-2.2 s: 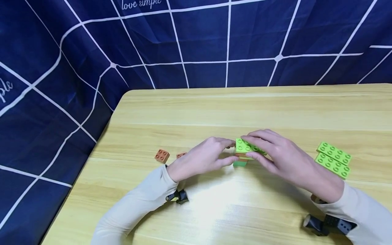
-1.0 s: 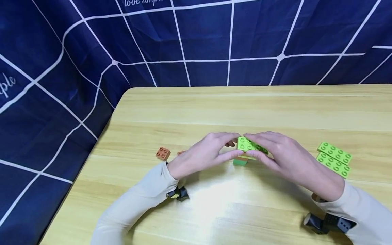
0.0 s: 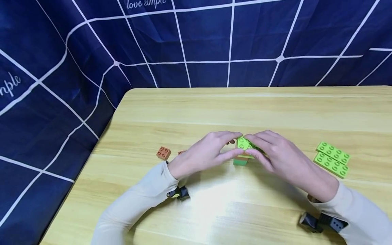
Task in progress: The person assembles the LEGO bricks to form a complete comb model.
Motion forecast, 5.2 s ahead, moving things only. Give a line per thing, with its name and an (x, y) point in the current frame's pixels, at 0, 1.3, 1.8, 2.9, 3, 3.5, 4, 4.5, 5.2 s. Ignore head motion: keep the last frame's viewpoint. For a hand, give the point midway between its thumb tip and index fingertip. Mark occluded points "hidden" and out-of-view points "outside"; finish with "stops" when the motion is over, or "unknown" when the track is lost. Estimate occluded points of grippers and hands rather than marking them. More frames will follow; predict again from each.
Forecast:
lime green 2x4 plate: (333, 153) (333, 153) (333, 153) hidden hidden (330, 150) (326, 152) (315, 148) (309, 148)
right hand: (253, 144) (252, 142) (251, 142) (303, 147) (310, 146) (325, 149) (324, 155) (318, 153) (330, 165)

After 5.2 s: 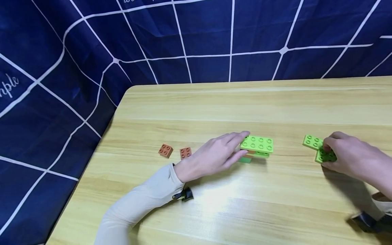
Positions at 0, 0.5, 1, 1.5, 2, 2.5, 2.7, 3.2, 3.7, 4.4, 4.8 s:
lime green 2x4 plate: (331, 158) (328, 158) (328, 159) (322, 153) (317, 150) (308, 156) (304, 158) (304, 155) (304, 155) hidden hidden
orange-brown 2x2 brick: (186, 153) (186, 153) (186, 153) (186, 153) (186, 153) (186, 153) (186, 153) (187, 153) (188, 152) (203, 145) (220, 139)
left hand: (254, 143) (255, 143) (255, 144) (255, 144) (255, 145) (254, 144) (255, 145) (228, 141) (197, 154) (210, 147) (224, 140)
right hand: (336, 161) (330, 160) (331, 160) (324, 153) (319, 150) (306, 156) (303, 157) (280, 143) (272, 142) (272, 143) (269, 145)

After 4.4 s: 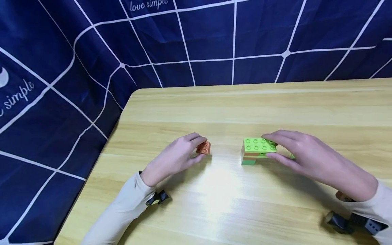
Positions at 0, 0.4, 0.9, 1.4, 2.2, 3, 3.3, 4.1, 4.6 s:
orange-brown 2x2 brick: (204, 148) (220, 142) (247, 141) stops
left hand: (211, 149) (224, 143) (253, 144) stops
right hand: (271, 147) (269, 148) (265, 148) (264, 145) (261, 145) (255, 143) stops

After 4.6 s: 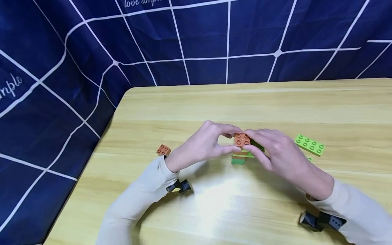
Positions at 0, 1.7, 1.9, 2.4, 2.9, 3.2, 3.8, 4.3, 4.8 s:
lime green 2x4 plate: hidden (297, 157) (297, 150) (295, 148) (294, 146) (294, 145) (290, 135) (281, 124) (263, 132)
right hand: (251, 140) (303, 155) (299, 150) (301, 146) (300, 145) (299, 145) (296, 133) (289, 125) (270, 132)

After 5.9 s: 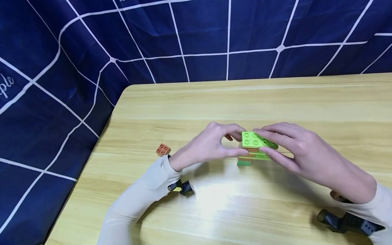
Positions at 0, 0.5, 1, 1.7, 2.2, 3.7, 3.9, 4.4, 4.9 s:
left hand: (255, 146) (258, 141) (259, 138) (259, 140) (258, 141) (172, 157) (164, 155) (163, 154) (166, 152)

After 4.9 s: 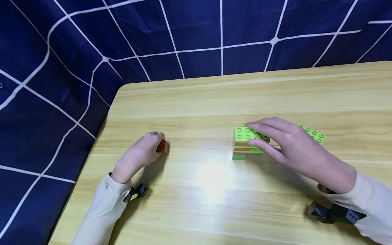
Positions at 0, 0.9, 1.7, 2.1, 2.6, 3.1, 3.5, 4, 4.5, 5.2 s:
orange-brown 2x2 brick: (160, 146) (176, 137) (187, 132) (190, 132) (194, 132) (207, 132) (224, 130) (241, 130) stops
left hand: (164, 150) (184, 141) (194, 134) (197, 134) (202, 133) (214, 131) (233, 129) (249, 130) (250, 132) (244, 137)

